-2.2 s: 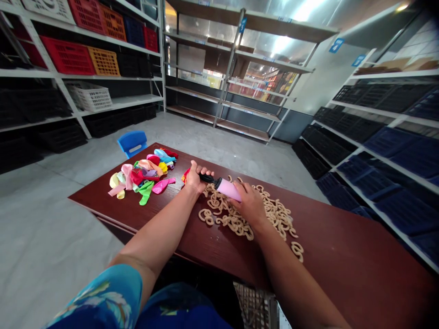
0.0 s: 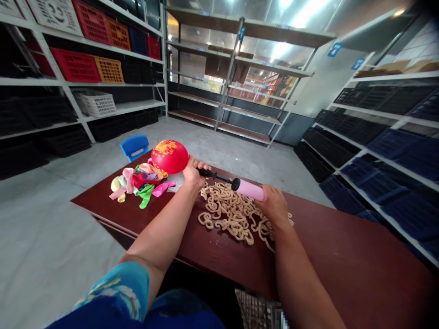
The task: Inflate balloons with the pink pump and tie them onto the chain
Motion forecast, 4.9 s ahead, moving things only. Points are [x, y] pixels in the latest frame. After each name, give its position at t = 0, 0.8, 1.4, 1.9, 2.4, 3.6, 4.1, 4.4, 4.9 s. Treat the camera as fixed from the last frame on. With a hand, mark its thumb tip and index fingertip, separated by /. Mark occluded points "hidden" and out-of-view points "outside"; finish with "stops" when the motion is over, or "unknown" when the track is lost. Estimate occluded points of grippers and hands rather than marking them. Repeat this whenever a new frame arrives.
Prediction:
pink hand pump: [243, 187] [239, 188] [234, 188] [246, 189] [232, 188] [244, 190] [230, 188] [243, 189] [229, 188]
red balloon with gold print: [170, 156] [169, 157] [173, 158] [159, 158] [175, 160] [158, 160] [172, 158] [155, 157] [169, 157]
left hand: [189, 153]/[194, 167] [193, 155]/[196, 168] [199, 159]/[201, 172] [185, 156]/[187, 166] [201, 160]/[202, 174] [186, 159]/[188, 168] [200, 160]/[202, 174] [185, 158]/[187, 167] [200, 160]/[201, 173]
right hand: [258, 198]/[260, 190] [253, 198]/[256, 191] [247, 198]/[251, 192] [264, 199]/[265, 192] [244, 198]/[248, 191] [260, 200]/[261, 191] [243, 200]/[244, 188] [259, 199]/[259, 188] [239, 201]/[241, 186]

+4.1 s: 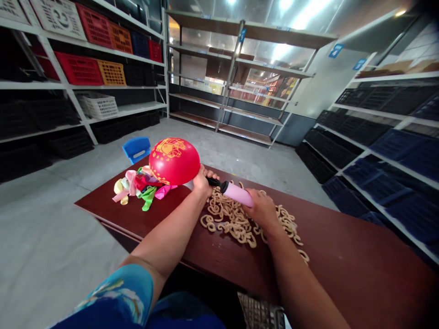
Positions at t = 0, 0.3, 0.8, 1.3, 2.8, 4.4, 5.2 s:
pink hand pump: [233, 191] [245, 191] [231, 191] [243, 192] [264, 208] [276, 220] [276, 220]
red balloon with gold print: [174, 161] [157, 160] [172, 160] [160, 160] [184, 166] [297, 180] [290, 172]
left hand: [202, 163]/[204, 176] [188, 160]/[189, 170] [202, 163]/[203, 175] [191, 162]/[192, 171] [215, 170]/[215, 182] [256, 210]/[247, 209] [251, 191]/[249, 200]
right hand: [245, 203]/[246, 191] [262, 202]/[261, 190] [242, 204]/[244, 189] [257, 203]/[258, 193] [233, 205]/[234, 186] [254, 199]/[239, 196] [251, 198]/[247, 190]

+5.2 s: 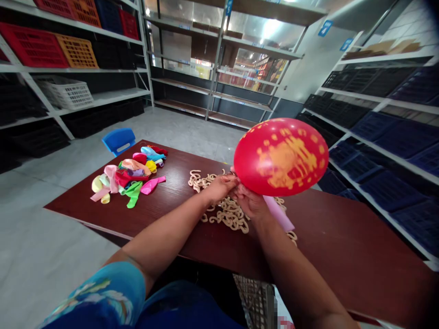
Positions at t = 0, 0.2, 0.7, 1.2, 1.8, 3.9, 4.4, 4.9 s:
red balloon with gold print: [281, 157] [245, 133] [175, 132] [190, 129] [227, 146] [234, 150] [238, 142] [243, 139]
beige plastic chain link: hidden hidden hidden [222, 166] [224, 171] [202, 145] [214, 166] [223, 170]
left hand: [242, 179]/[240, 188] [216, 157]/[219, 165] [176, 151]/[183, 158] [194, 152]/[198, 159] [218, 165]/[222, 171] [217, 167]/[214, 174] [220, 167]/[215, 169] [224, 170]/[218, 172]
right hand: [242, 186]/[238, 178] [227, 190]/[227, 175] [193, 175]/[195, 176] [222, 158]/[223, 161] [232, 165]/[230, 166] [207, 161]/[204, 155] [223, 172]/[219, 171] [226, 172]/[224, 170]

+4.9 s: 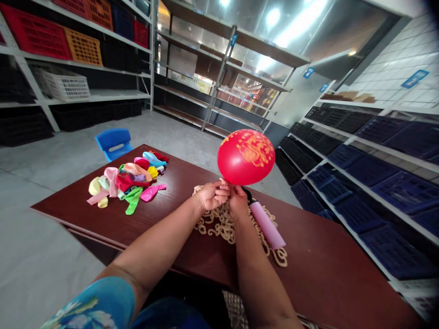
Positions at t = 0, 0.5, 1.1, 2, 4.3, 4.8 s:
red balloon with gold print: [246, 157] [241, 162] [227, 168] [232, 168] [231, 159] [221, 172]
beige plastic chain link: [225, 184] [221, 188] [222, 184] [228, 186] [232, 188] [237, 189]
left hand: [227, 183]/[222, 185] [216, 179]/[217, 187] [219, 181]/[220, 187] [227, 185]/[226, 191] [227, 187]/[225, 193] [235, 198]/[226, 203]
right hand: [228, 186]/[225, 183] [223, 186]/[222, 188] [226, 187]/[223, 185] [229, 186]/[230, 188] [234, 185]/[232, 186] [240, 186]/[238, 187]

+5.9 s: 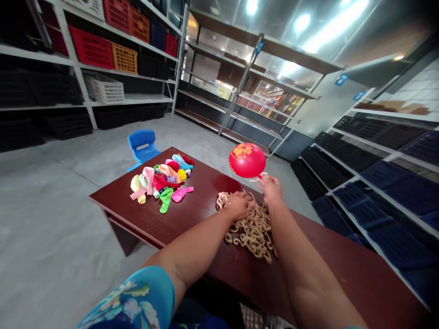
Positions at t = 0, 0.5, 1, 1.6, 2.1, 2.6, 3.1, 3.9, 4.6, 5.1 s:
pink hand pump: [291, 235] [291, 235] [291, 235] [291, 235] [289, 232] [257, 202] [253, 205] [254, 204] [255, 202] [260, 205]
bright pink balloon: [180, 194] [181, 194] [208, 177] [234, 184] [226, 183] [213, 179] [214, 178] [221, 184] [209, 175] [210, 174]
right hand: [264, 174]/[266, 176] [191, 188]/[193, 184] [215, 175]/[214, 175] [240, 196]/[237, 195] [282, 233]/[293, 227] [262, 214]/[265, 200] [261, 217]/[263, 203] [259, 217]/[262, 201] [266, 218]/[272, 206] [270, 223]/[274, 211]

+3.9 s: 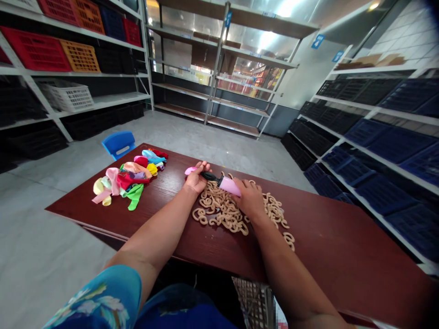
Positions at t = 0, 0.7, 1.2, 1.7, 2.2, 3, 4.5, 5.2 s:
bright pink balloon: [191, 171] [173, 162] [173, 161] [163, 156] [168, 161] [160, 158] [148, 157] [153, 152]
left hand: [204, 166]/[201, 163] [183, 155]/[189, 165] [186, 153]/[189, 165] [179, 152]/[182, 162] [184, 156]/[187, 168] [181, 153]/[183, 166] [175, 152]/[177, 164] [181, 151]/[183, 164]
right hand: [233, 195]/[235, 179] [241, 195]/[247, 182] [246, 198]/[250, 186] [243, 200]/[246, 187] [234, 193]/[240, 183] [239, 197]/[242, 188] [248, 193]/[249, 185] [238, 192]/[240, 184]

